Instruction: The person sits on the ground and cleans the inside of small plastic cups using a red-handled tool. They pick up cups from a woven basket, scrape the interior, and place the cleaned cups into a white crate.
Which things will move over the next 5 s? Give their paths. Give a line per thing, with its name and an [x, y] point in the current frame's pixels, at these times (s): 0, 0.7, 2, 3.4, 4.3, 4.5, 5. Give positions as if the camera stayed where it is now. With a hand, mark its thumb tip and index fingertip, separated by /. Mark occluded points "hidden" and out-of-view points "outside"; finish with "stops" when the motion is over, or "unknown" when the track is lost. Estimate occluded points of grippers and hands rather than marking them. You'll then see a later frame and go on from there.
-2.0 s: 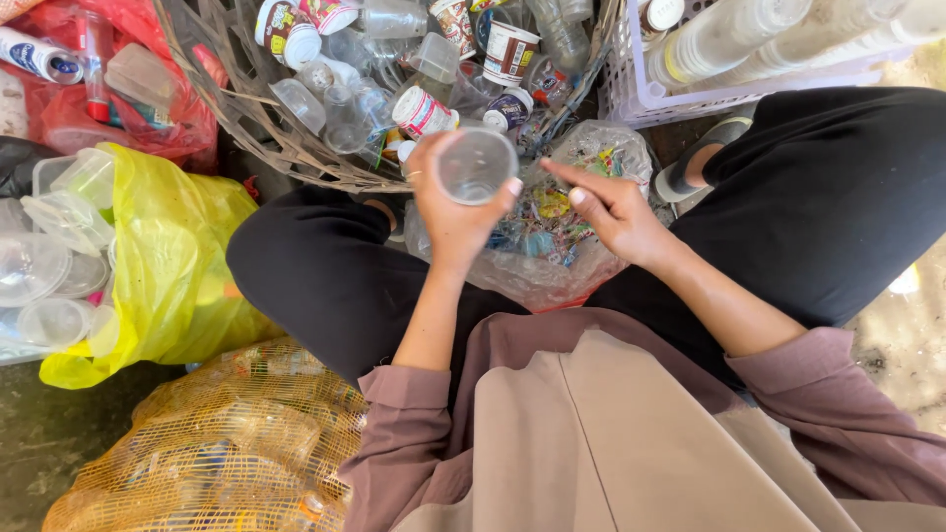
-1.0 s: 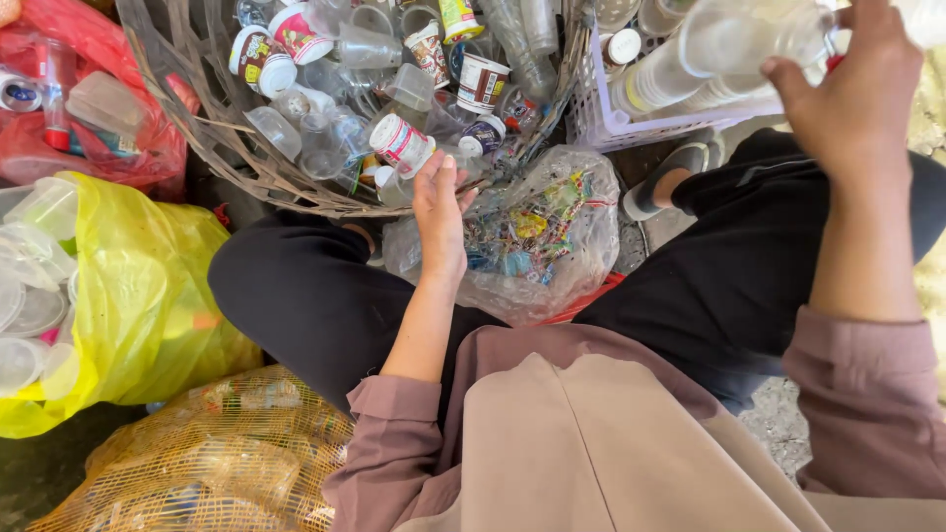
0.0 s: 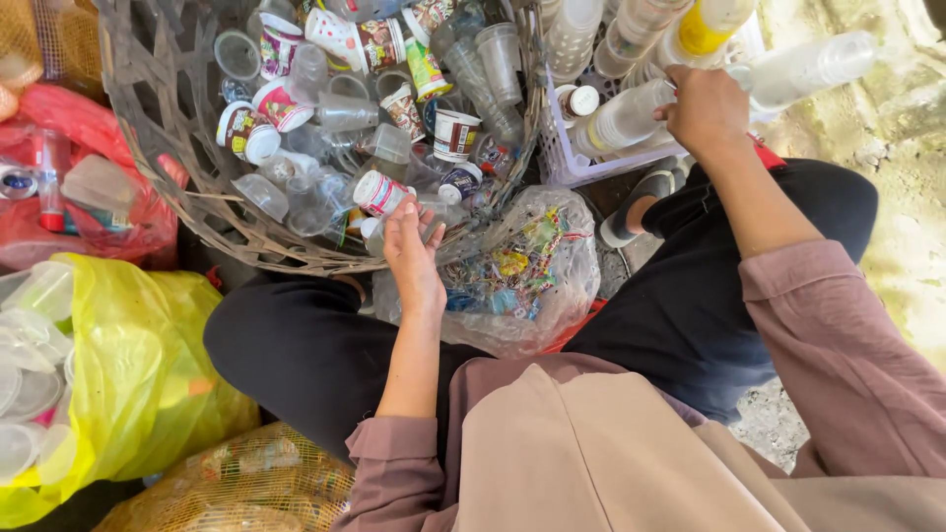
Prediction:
red-handled cutter: [757, 148] [622, 124] [590, 135] [579, 130] [584, 134] [576, 145] [569, 146]
left hand: [408, 212]/[413, 197] [402, 199]/[404, 193] [402, 199]/[404, 195] [400, 204]/[399, 197] [393, 202]/[391, 197] [377, 200]/[372, 197] [278, 174]/[288, 178]
right hand: [659, 113]/[671, 82] [600, 142]/[605, 101] [567, 156]/[570, 126] [559, 155]/[564, 125] [561, 157]/[564, 125] [558, 160]/[559, 129] [546, 173]/[543, 142]

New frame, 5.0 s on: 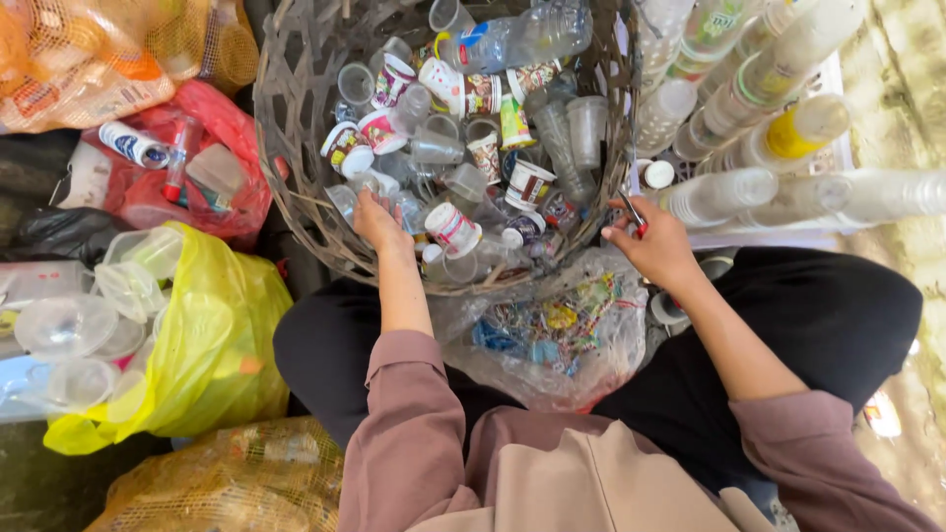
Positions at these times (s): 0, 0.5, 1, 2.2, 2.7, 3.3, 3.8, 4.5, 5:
red-handled cutter: [636, 217] [656, 223] [639, 218] [637, 267] [626, 275] [614, 287] [593, 320] [611, 310] [573, 266]
clear plastic cup: [438, 146] [438, 146] [435, 164] [566, 215] [558, 217] [554, 216] [511, 270] [534, 286] [538, 305]
clear plastic cup: hidden hidden hidden [472, 212] [476, 233] [494, 247] [490, 243] [483, 235] [483, 235]
left hand: [364, 186]/[371, 190] [418, 198]/[409, 207] [435, 182]/[432, 184] [464, 236]/[462, 230] [503, 252]/[491, 243] [518, 269]/[504, 260] [527, 266]/[506, 221] [571, 296]/[532, 231] [571, 319]/[549, 261]
right hand: [609, 236]/[612, 208] [626, 218]/[631, 194] [610, 224]/[614, 198] [597, 233]/[603, 190] [598, 228]/[596, 192] [600, 220]/[589, 218] [557, 268]/[544, 268] [577, 246]/[567, 256] [558, 272]/[555, 264]

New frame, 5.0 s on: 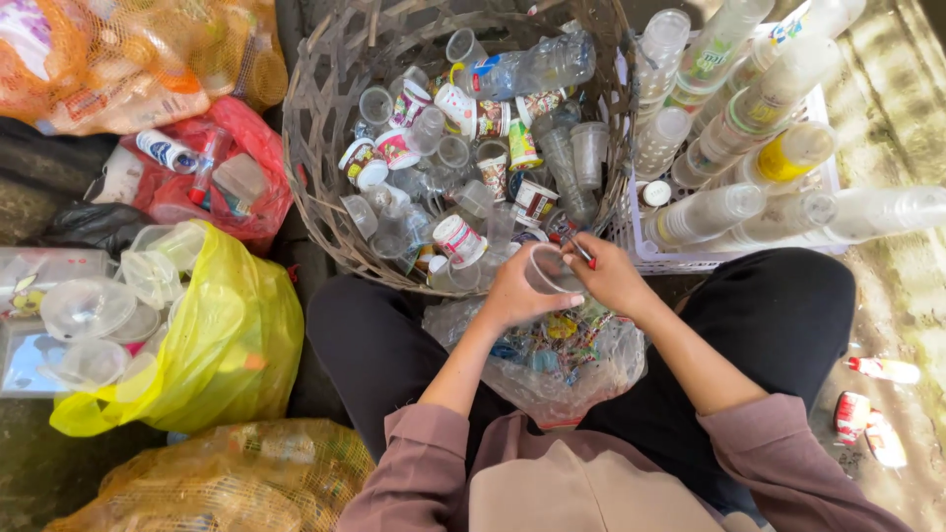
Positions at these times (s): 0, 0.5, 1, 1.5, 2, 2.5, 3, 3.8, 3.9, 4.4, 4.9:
red-handled cutter: [582, 254] [575, 259] [620, 270] [584, 260] [598, 278] hidden hidden hidden hidden hidden [605, 307]
clear plastic cup: [551, 270] [524, 249] [526, 259] [530, 239] [540, 274] [535, 250] [538, 251] [538, 264] [534, 264] [537, 266] [543, 266]
left hand: [580, 299]/[560, 247] [544, 280]/[524, 226] [535, 291]/[529, 237] [553, 274]/[525, 210] [566, 264]/[548, 237] [561, 235]/[528, 216] [572, 251]/[538, 226] [562, 252]/[532, 233] [561, 253]/[531, 234] [558, 248]/[528, 240] [563, 252]/[538, 241]
right hand: [567, 259]/[564, 253] [578, 260]/[566, 251] [567, 273]/[564, 262] [585, 251]/[562, 249] [584, 245]/[557, 248] [582, 244]/[562, 231] [579, 255]/[560, 234] [571, 251]/[551, 239] [568, 250]/[552, 245] [567, 236]/[556, 259] [577, 231]/[557, 238]

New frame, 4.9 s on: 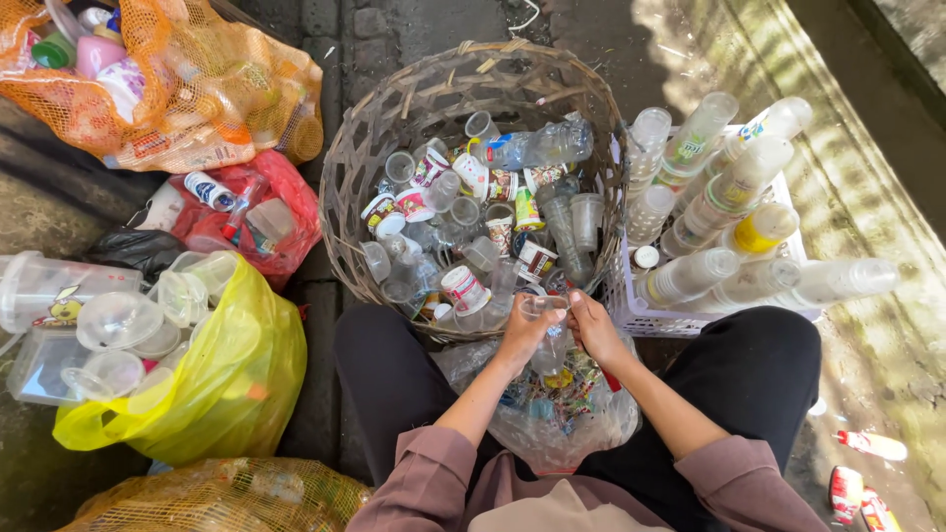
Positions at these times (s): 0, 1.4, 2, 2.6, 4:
red-handled cutter: [603, 366] hidden hidden [620, 332] [565, 341]
clear plastic cup: [545, 322] [538, 305] [538, 296] [540, 325] [523, 306]
left hand: [564, 310]/[542, 300] [562, 320]/[539, 281] [564, 331]/[535, 281] [547, 364]/[551, 320] [494, 280]/[508, 290]
right hand: [579, 293]/[559, 298] [573, 307]/[556, 292] [583, 300]/[558, 290] [573, 326]/[566, 318] [531, 347]/[536, 295]

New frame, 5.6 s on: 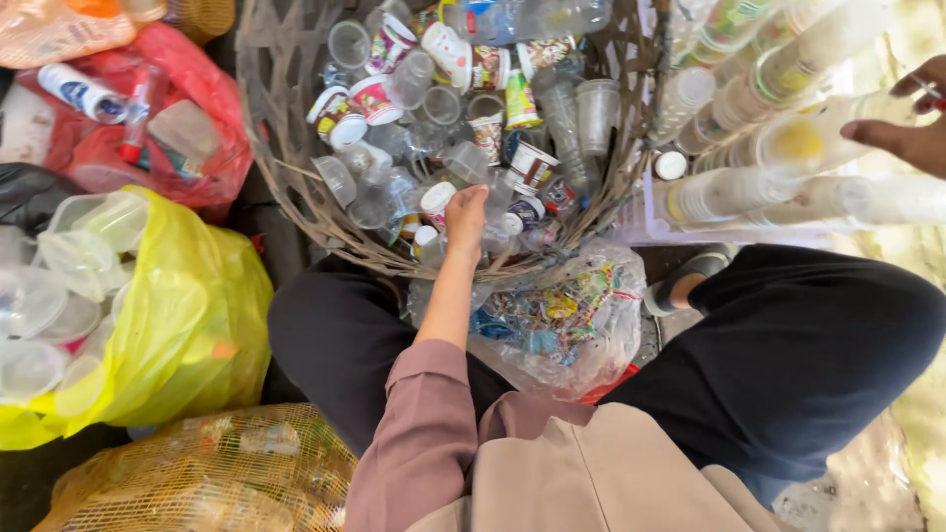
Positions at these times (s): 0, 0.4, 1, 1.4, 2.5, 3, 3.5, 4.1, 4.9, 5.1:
red-handled cutter: [928, 92] [821, 158] hidden hidden [900, 174] hidden hidden [738, 124] [625, 181] [623, 198]
clear plastic cup: [820, 137] [786, 187] [754, 178] stops
clear plastic cup: [500, 189] [500, 189] [492, 191] [521, 148] hidden hidden hidden hidden hidden hidden
clear plastic cup: [466, 163] [466, 163] [466, 163] [466, 163] [466, 163] [466, 163] [466, 163] [466, 163] [537, 178] [561, 201]
white cup with pink label: [440, 205] [440, 205] [440, 205] [440, 205] [440, 205] [440, 205] [440, 205] [455, 214] [454, 177] [454, 177]
left hand: [480, 190]/[484, 189] [465, 193]/[460, 187] [497, 204]/[492, 180] [514, 154]/[503, 164] [537, 102]/[547, 94] [419, 101]/[425, 91] [411, 128]/[416, 127] [452, 237]/[445, 230] [505, 183]/[506, 174] [538, 228]/[533, 218]
right hand: [852, 128]/[903, 89] [788, 198]/[818, 156] unknown

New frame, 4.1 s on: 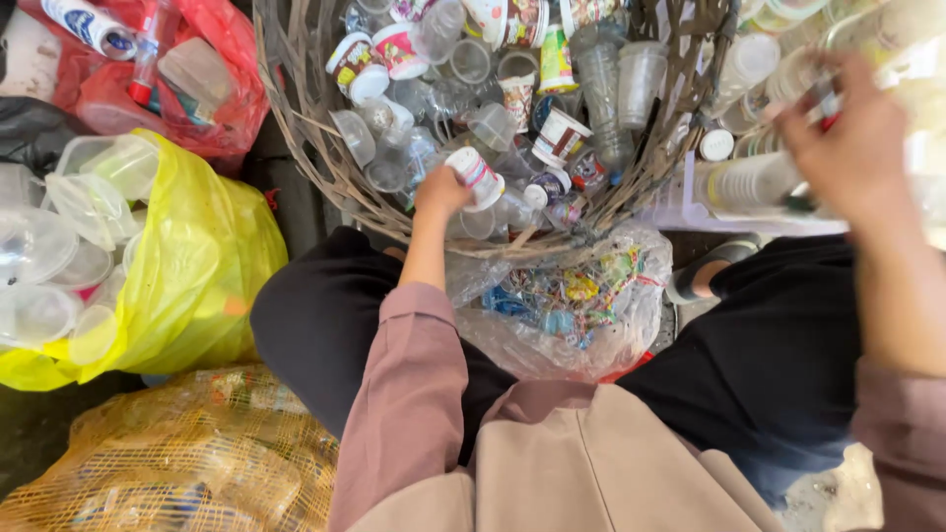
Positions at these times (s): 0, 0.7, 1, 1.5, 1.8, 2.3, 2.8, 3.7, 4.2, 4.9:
red-handled cutter: [825, 103] [677, 159] [674, 180] [663, 233] [666, 252] [660, 254] [631, 210] hidden hidden hidden
clear plastic cup: [492, 127] [577, 148] [606, 179] [612, 236] [602, 241] [596, 240] [594, 234] [578, 215] [571, 212] [572, 201]
white cup with pink label: [475, 177] [479, 138] stops
left hand: [469, 201]/[462, 193] [539, 151]/[541, 140] [577, 208]/[573, 196] [643, 281]/[608, 202] [642, 257]/[615, 202] [587, 189]/[583, 181] [590, 208]/[588, 217] [602, 220]/[593, 234] [606, 225]/[591, 228] [606, 220]/[593, 224]
right hand: [783, 113]/[814, 51] [643, 162]/[650, 141] [639, 187]/[643, 167] [630, 220]/[626, 215] [632, 213]/[623, 211] [644, 193]/[627, 182] [621, 207]/[609, 182] [614, 217]/[596, 193] stops

